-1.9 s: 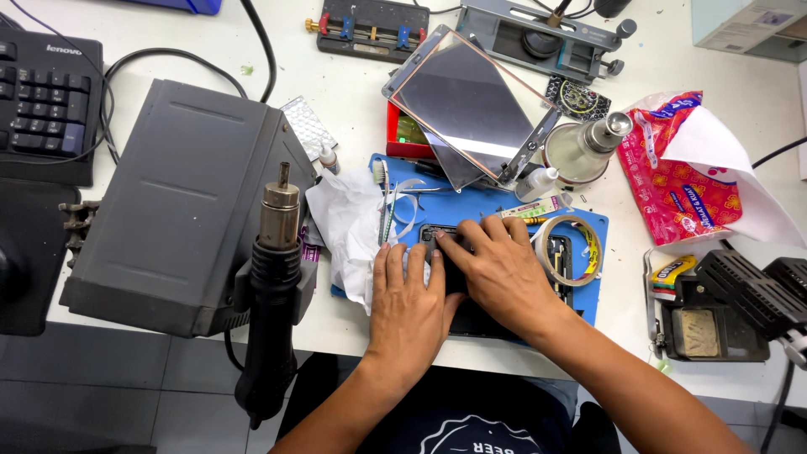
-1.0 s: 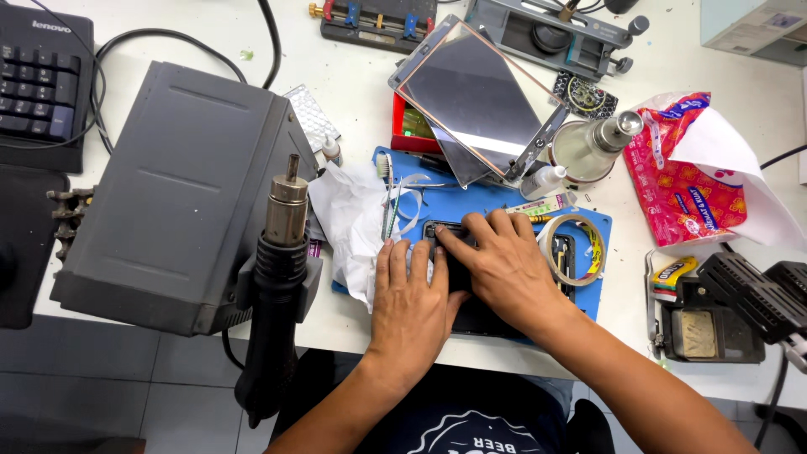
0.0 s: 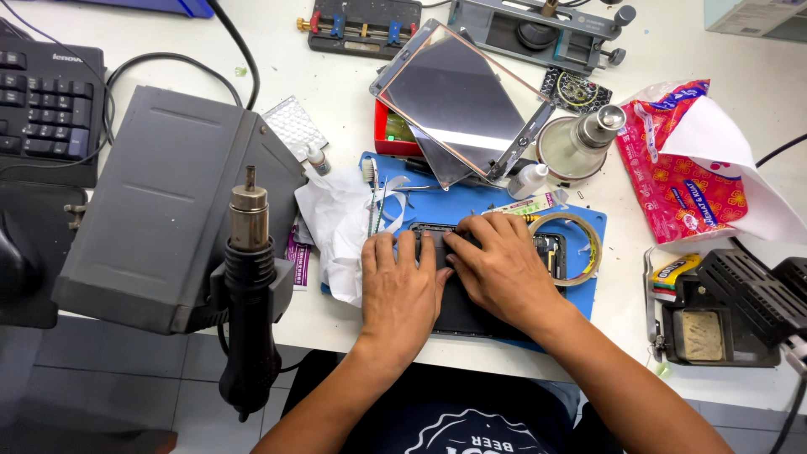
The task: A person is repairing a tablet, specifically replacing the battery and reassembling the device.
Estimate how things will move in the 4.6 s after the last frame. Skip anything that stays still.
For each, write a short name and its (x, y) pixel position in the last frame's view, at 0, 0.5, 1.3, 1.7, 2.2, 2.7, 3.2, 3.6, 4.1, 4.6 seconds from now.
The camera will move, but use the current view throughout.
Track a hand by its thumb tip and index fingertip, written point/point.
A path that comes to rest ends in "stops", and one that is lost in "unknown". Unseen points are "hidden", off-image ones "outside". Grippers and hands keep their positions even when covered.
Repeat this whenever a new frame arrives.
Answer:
left hand: (450, 270)/(426, 236) (448, 270)/(424, 237) (448, 271)/(425, 234) (450, 275)/(426, 235) (446, 274)/(424, 243) (448, 275)/(425, 239) (445, 274)/(425, 242) (437, 276)/(426, 250) stops
right hand: (454, 255)/(447, 243) (453, 255)/(447, 241) (453, 257)/(449, 243) (454, 257)/(447, 242) (452, 258)/(447, 245) (445, 250)/(438, 238) stops

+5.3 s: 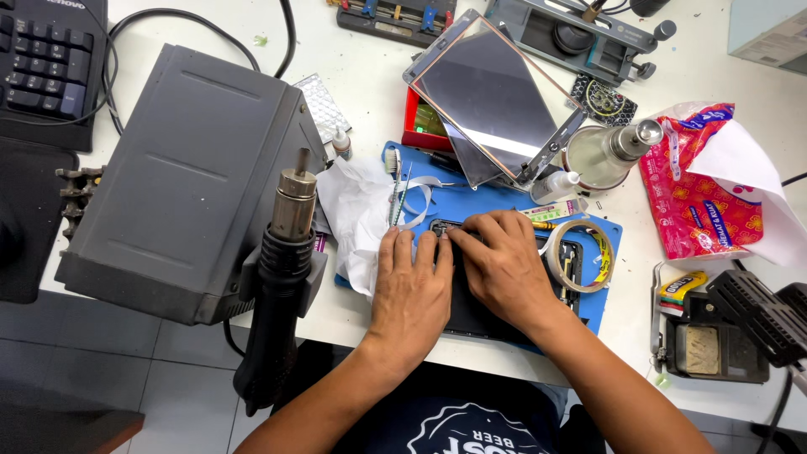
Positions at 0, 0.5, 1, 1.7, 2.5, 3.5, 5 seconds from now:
left hand: (447, 270)/(444, 239) (446, 269)/(443, 235) (436, 240)/(435, 230) (442, 237)/(443, 231) (446, 234)/(445, 229) (439, 248)/(437, 229) (429, 224)/(437, 197)
right hand: (465, 241)/(451, 235) (465, 244)/(458, 235) (480, 238)/(476, 231) (488, 239)/(482, 231) (487, 242)/(480, 231) (458, 254)/(448, 234) (465, 247)/(447, 229)

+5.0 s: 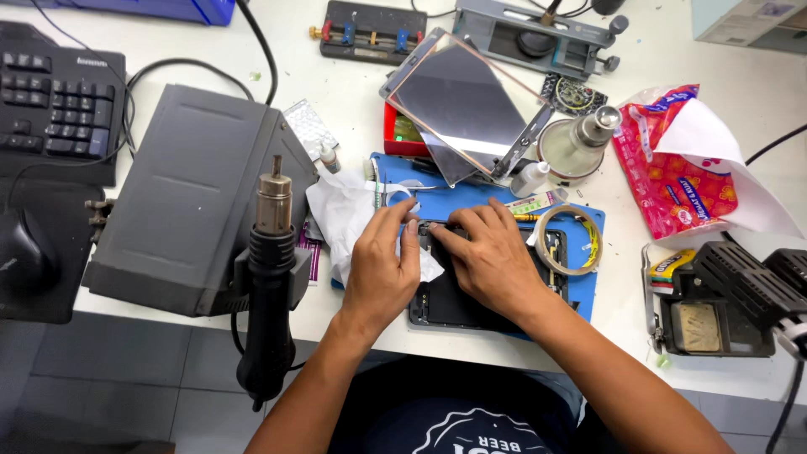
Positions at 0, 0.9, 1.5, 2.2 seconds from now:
roll of tape with yellow core: (569, 240) (569, 240) (573, 238) (613, 240)
metal tweezers with green grip: (380, 197) (388, 223) (376, 210) (371, 221)
left hand: (409, 222)/(416, 198) (400, 254)/(375, 233) (382, 241)/(365, 227) (450, 241)/(453, 225)
right hand: (452, 245)/(434, 230) (489, 277)/(483, 262) (549, 266)/(551, 252) (612, 260)/(610, 258)

